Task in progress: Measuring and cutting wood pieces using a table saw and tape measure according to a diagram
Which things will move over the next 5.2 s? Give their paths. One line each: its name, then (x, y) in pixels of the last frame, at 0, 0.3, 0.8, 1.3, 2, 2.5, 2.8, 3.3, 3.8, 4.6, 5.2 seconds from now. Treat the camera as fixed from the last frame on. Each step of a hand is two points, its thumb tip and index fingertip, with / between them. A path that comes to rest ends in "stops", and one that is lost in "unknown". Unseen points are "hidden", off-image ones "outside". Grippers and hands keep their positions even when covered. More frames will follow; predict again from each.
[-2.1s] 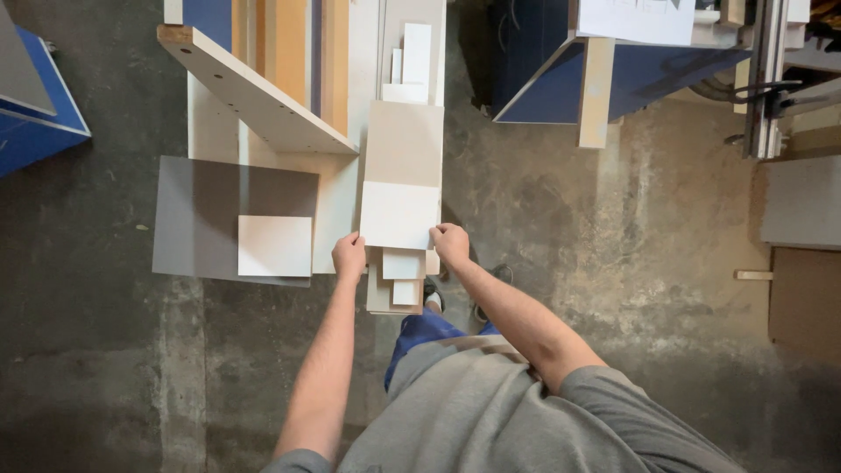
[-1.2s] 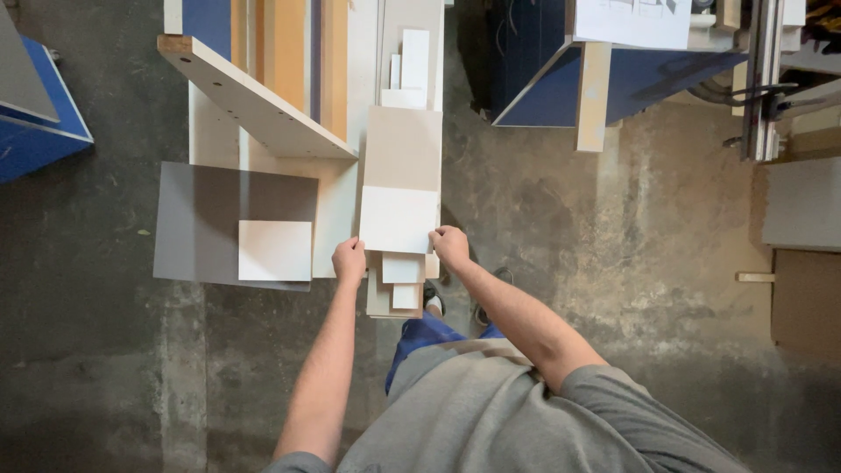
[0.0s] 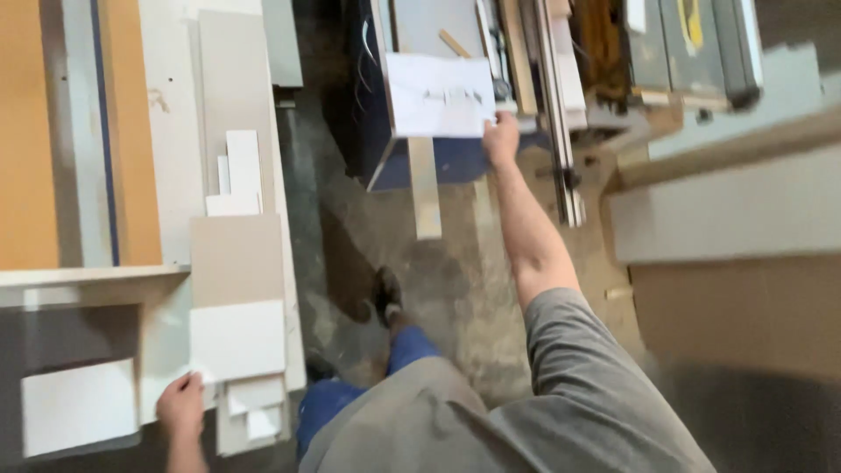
black tape measure: hidden (497, 80) (508, 86) (291, 386) (310, 330) (307, 330) (307, 330) (308, 329) (299, 338) (182, 379) (159, 394)
left hand: (198, 374)/(197, 377) (196, 380)/(189, 381) (197, 369)/(183, 371) (288, 374)/(286, 358) (217, 349)/(189, 343) (211, 351)/(186, 342) (211, 352)/(185, 343) (212, 350)/(187, 342) (199, 358)/(176, 350) (193, 388)/(182, 373) (208, 377)/(194, 368)
right hand: (488, 121)/(494, 113) (490, 99)/(500, 88) (516, 75)/(501, 75) (287, 398)/(286, 364) (309, 334)/(309, 321) (306, 336)/(308, 320) (306, 335)/(306, 319) (306, 335)/(307, 319) (297, 346)/(297, 327) (268, 345)/(292, 335) (268, 350)/(283, 340)

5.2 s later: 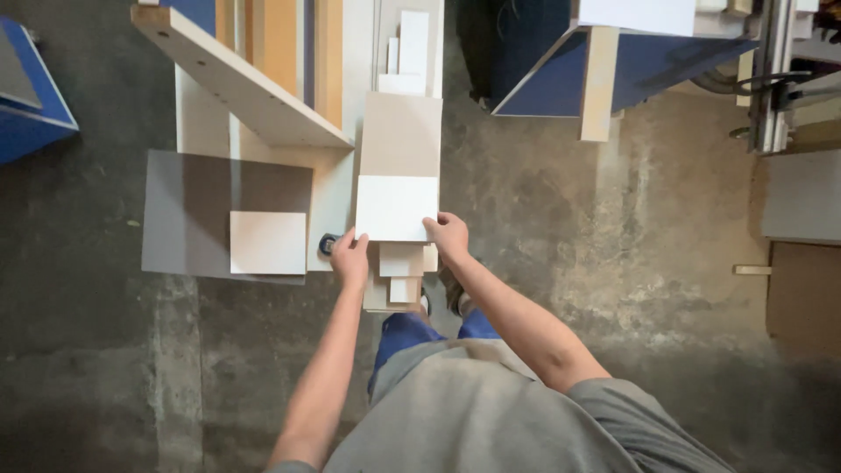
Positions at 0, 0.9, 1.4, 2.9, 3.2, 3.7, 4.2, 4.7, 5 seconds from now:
white square panel: (397, 209) outside outside outside outside outside outside outside outside
left hand: (367, 238)/(354, 229) outside outside outside outside outside outside stops
right hand: (423, 222)/(432, 218) outside outside outside outside outside outside outside outside

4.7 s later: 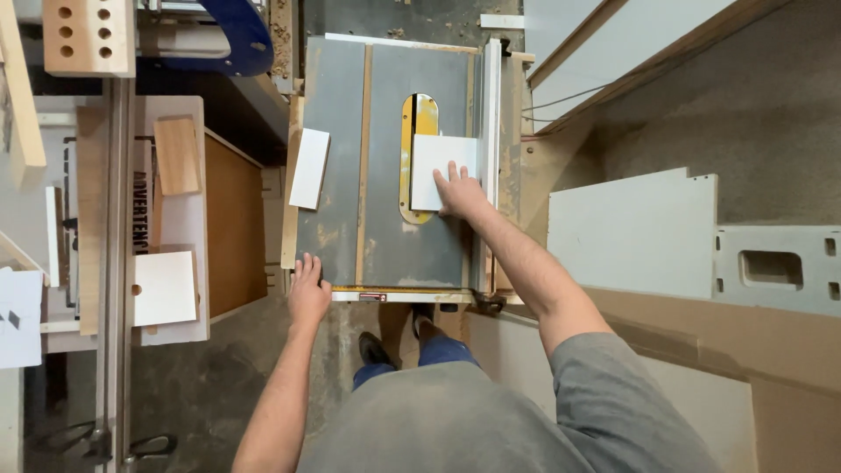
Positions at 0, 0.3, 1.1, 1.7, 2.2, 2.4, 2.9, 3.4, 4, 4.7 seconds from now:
white square panel: (444, 173) (445, 148) (448, 44) (399, 143) outside outside outside outside outside outside
left hand: (322, 284)/(317, 259) (321, 286)/(316, 260) (317, 288)/(314, 260) (304, 306)/(292, 289) outside outside outside outside outside outside
right hand: (441, 214)/(435, 170) (440, 190)/(435, 145) (445, 86)/(443, 39) (439, 162)/(439, 152) outside outside outside outside outside outside

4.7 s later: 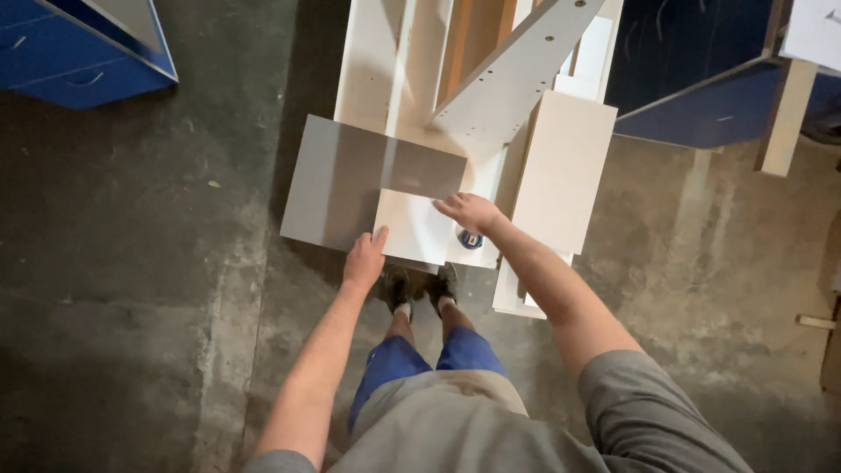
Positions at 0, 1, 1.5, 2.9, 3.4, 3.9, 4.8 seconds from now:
large beige board: (564, 172) (564, 172) (562, 180) outside outside outside outside
left hand: (377, 254)/(385, 229) (393, 260)/(397, 229) (519, 200)/(503, 194) outside outside outside outside
right hand: (454, 211)/(434, 203) (481, 216)/(484, 194) (561, 227)/(568, 223) outside outside outside outside

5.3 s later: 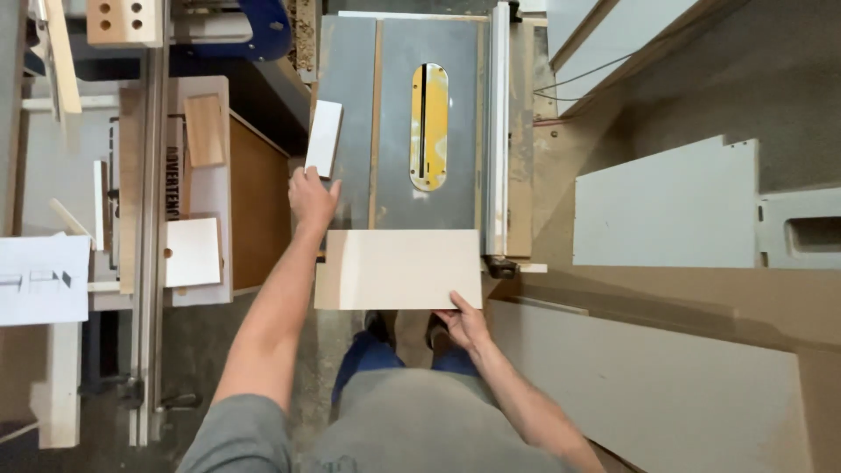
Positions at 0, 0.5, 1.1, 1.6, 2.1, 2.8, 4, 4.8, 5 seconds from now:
large beige board: (399, 269) (414, 241) (407, 230) (406, 227) (408, 222) (408, 203) (408, 179) (406, 154) (406, 147)
narrow white wood offcut: (323, 138) (234, 175) (178, 223) stops
left hand: (341, 185)/(313, 169) (256, 211)/(226, 204) (299, 262)/(289, 241) (363, 269)/(354, 235) (361, 263)/(354, 231) (367, 246)/(361, 215) (371, 220)/(363, 189) (372, 196)/(362, 167) (372, 190)/(363, 160)
right hand: (451, 290)/(452, 285) (460, 266)/(461, 271) (441, 277)/(450, 280) (457, 250)/(458, 230) (459, 260)/(454, 223) (456, 247)/(453, 205) (456, 222)/(454, 181) (455, 198)/(452, 158) (455, 191)/(453, 152)

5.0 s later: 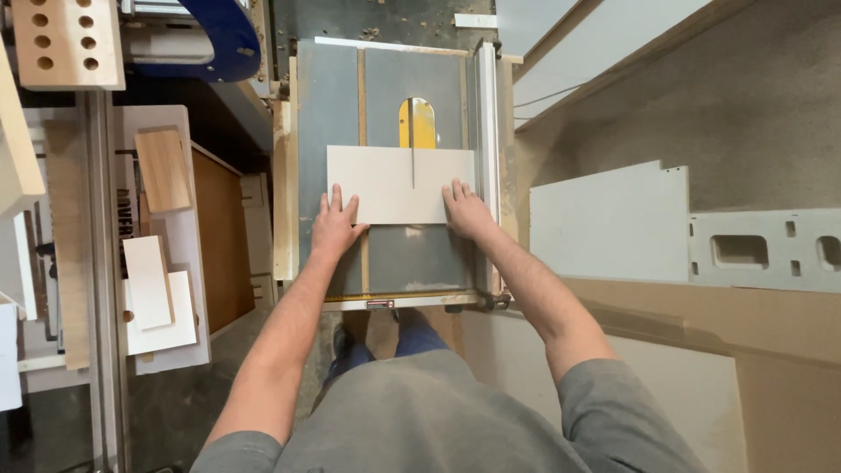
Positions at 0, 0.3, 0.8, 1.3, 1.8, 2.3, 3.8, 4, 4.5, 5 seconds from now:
large beige board: (401, 185) (400, 175) (400, 162) (371, 152) (342, 149) (338, 249) (348, 274) (358, 288) (440, 275) (442, 268)
small beige board piece: hidden hidden hidden (445, 155) (445, 114) (442, 40) (51, 334) stops
left hand: (368, 229)/(356, 198) (367, 218)/(356, 189) (367, 206)/(355, 174) (367, 197)/(355, 167) (347, 195)/(330, 167) (344, 292)/(325, 263) (69, 355)/(55, 358) (293, 335)/(278, 316) (405, 314)/(405, 290) (410, 307)/(410, 282)
right hand: (450, 227)/(446, 189) (449, 212)/(446, 179) (449, 206)/(445, 167) (448, 197)/(445, 156) (450, 154)/(447, 115) (451, 67)/(449, 46) (350, 300)/(344, 284) (360, 314)/(354, 298) (436, 306)/(433, 287) (455, 311)/(452, 267)

